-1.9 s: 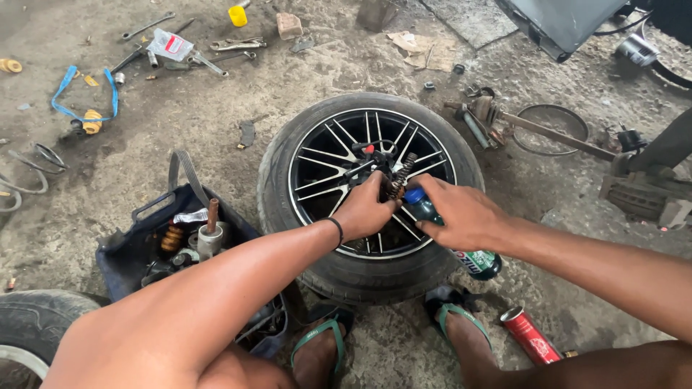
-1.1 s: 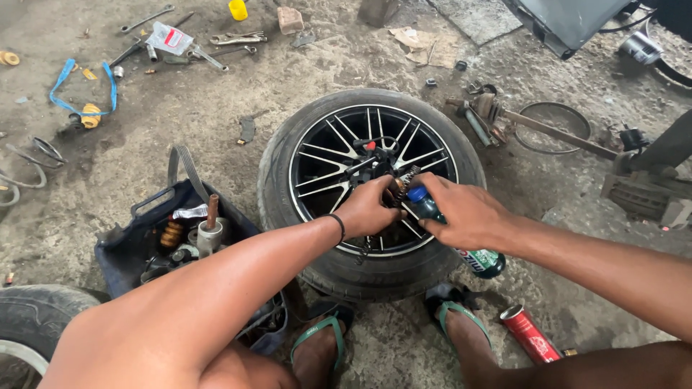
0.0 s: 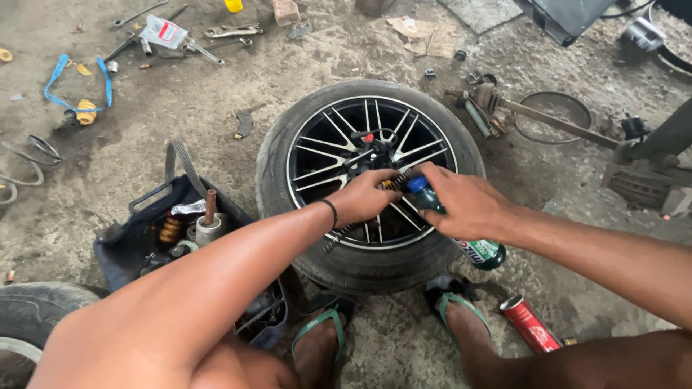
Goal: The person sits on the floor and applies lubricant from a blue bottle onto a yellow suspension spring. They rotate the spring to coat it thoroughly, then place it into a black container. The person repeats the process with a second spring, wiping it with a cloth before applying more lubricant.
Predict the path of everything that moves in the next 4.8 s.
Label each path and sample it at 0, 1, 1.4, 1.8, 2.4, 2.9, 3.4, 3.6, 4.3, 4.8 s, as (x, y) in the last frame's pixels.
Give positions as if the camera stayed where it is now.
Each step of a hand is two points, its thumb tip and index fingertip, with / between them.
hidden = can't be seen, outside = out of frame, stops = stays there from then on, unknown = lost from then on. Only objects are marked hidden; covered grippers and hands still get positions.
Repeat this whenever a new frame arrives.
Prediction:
long thin metal coil spring: (370, 210) (367, 205) (366, 212) (377, 216) (371, 212) (364, 209) (373, 203) (373, 200) (375, 196) (380, 185)
left hand: (404, 195)/(404, 178) (397, 192)/(397, 176) (397, 201)/(399, 182) (397, 191)/(407, 162) (390, 184)/(399, 172) (391, 190)/(398, 174) (388, 183)/(399, 170) (393, 188)/(400, 177) (391, 179)/(394, 175) (403, 182)/(401, 172)

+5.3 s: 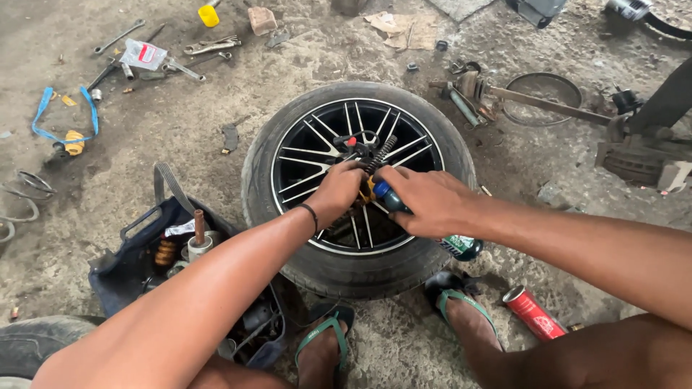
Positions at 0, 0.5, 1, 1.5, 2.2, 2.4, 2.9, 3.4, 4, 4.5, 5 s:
blue-capped Mizone bottle: (428, 220) (430, 230) (431, 231) (427, 217) (434, 202) (442, 203) (427, 189) (426, 181) (432, 244) (433, 244) (421, 239)
long thin metal coil spring: (364, 177) (376, 166) (379, 158) (376, 156) (364, 148) (373, 149) (374, 154) (370, 151) (369, 207) (366, 203) (367, 190)
left hand: (368, 174)/(374, 167) (377, 173)/(382, 158) (375, 180)/(378, 156) (369, 172)/(374, 149) (362, 165)/(359, 144) (369, 166)/(374, 161) (375, 180)/(371, 157) (367, 182)/(362, 163) (367, 234)/(361, 219) (371, 231)/(365, 213) (377, 215)/(375, 193)
right hand: (394, 217)/(384, 183) (393, 228)/(375, 181) (391, 233)/(378, 199) (390, 216)/(378, 178) (386, 202)/(368, 156) (394, 199)/(375, 153) (385, 190)/(359, 153) (391, 183)/(372, 152) (400, 238)/(388, 201) (406, 247)/(401, 199) (396, 246)/(376, 204)

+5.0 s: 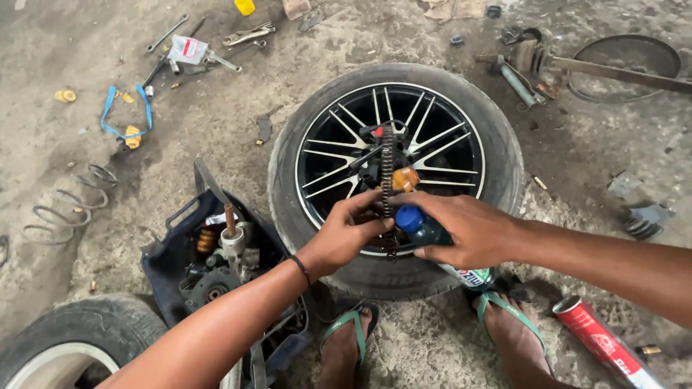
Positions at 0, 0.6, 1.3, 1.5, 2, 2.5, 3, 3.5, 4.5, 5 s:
blue-capped Mizone bottle: (447, 249) (448, 240) (453, 238) (454, 241) (454, 229) (454, 225) (457, 211) (459, 198) (461, 206) (466, 205)
long thin metal coil spring: (388, 191) (387, 191) (382, 191) (371, 192) (372, 178) (368, 171) (374, 158) (381, 136) (395, 170) (400, 160)
left hand: (397, 220)/(398, 194) (396, 218)/(401, 196) (407, 213)/(397, 199) (393, 212)/(390, 193) (371, 185)/(379, 189) (379, 187)/(373, 175) (384, 169)/(375, 153) (384, 146)/(379, 135) (403, 177)/(397, 162) (400, 170)/(398, 159)
right hand: (418, 255)/(397, 207) (423, 244)/(412, 195) (418, 241)/(409, 197) (418, 243)/(406, 199) (412, 227)/(399, 182) (418, 223)/(407, 175) (416, 209)/(403, 164) (418, 197)/(403, 157) (429, 205)/(418, 162) (434, 206)/(428, 161)

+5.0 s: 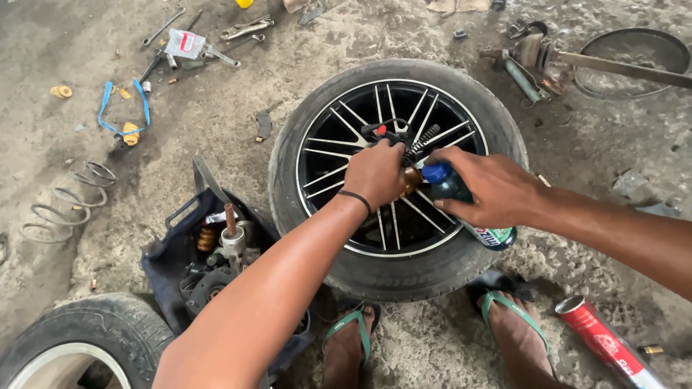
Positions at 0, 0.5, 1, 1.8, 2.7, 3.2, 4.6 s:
blue-capped Mizone bottle: (470, 206) (477, 203) (476, 201) (467, 206) (370, 220) (285, 287) (279, 349)
left hand: (402, 170)/(400, 158) (403, 165)/(400, 151) (410, 205)/(415, 179) (343, 201)/(342, 182) (314, 246)/(317, 238) (272, 284)/(275, 272) (294, 274)/(294, 270)
right hand: (437, 208)/(432, 161) (444, 202)/(441, 155) (444, 202)/(443, 151) (433, 205)/(427, 157) (337, 219)/(325, 170) (258, 297)/(240, 248) (266, 361)/(244, 325)

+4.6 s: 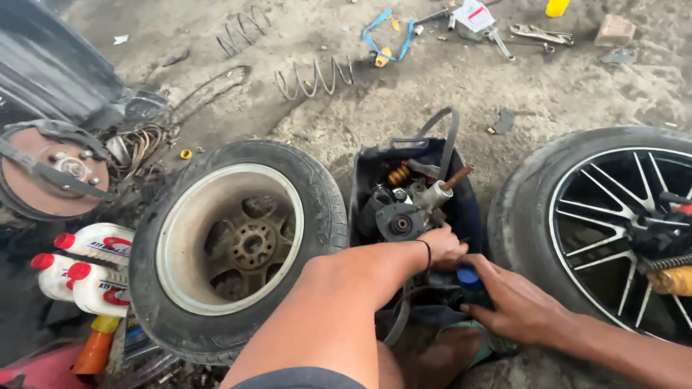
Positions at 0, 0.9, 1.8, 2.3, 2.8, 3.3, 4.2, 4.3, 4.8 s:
blue-capped Mizone bottle: (484, 313) (527, 278) outside outside outside outside outside outside outside
left hand: (463, 260)/(457, 256) (470, 235)/(478, 235) (666, 276)/(670, 260) outside outside outside/(669, 217) outside outside outside
right hand: (464, 312)/(460, 269) (504, 277)/(512, 226) outside outside outside outside outside outside outside

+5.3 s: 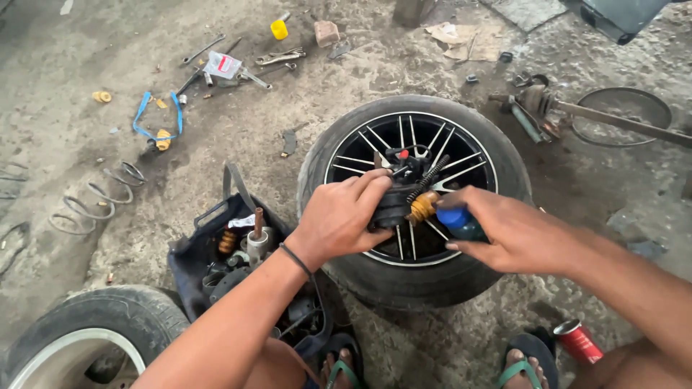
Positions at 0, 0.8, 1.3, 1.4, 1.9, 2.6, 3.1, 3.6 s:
blue-capped Mizone bottle: (479, 234) (487, 237) (473, 243) (472, 245) (476, 248) (455, 245) (452, 236) (453, 208)
black rubber and metal mount: (389, 202) (398, 199) (403, 206) (403, 209) (402, 199) (392, 189) stops
left hand: (390, 230)/(387, 181) (381, 194)/(387, 195) (392, 225)/(390, 193) (387, 228)/(390, 186) (394, 217)/(391, 153) (392, 200)/(382, 157) (400, 180)/(406, 175) (386, 163)/(386, 172)
right hand: (450, 249)/(444, 205) (448, 240)/(447, 193) (446, 241)/(444, 191) (446, 237)/(446, 189) (462, 210)/(455, 170) (432, 221)/(429, 178) (424, 214)/(425, 173) (427, 191)/(437, 150)

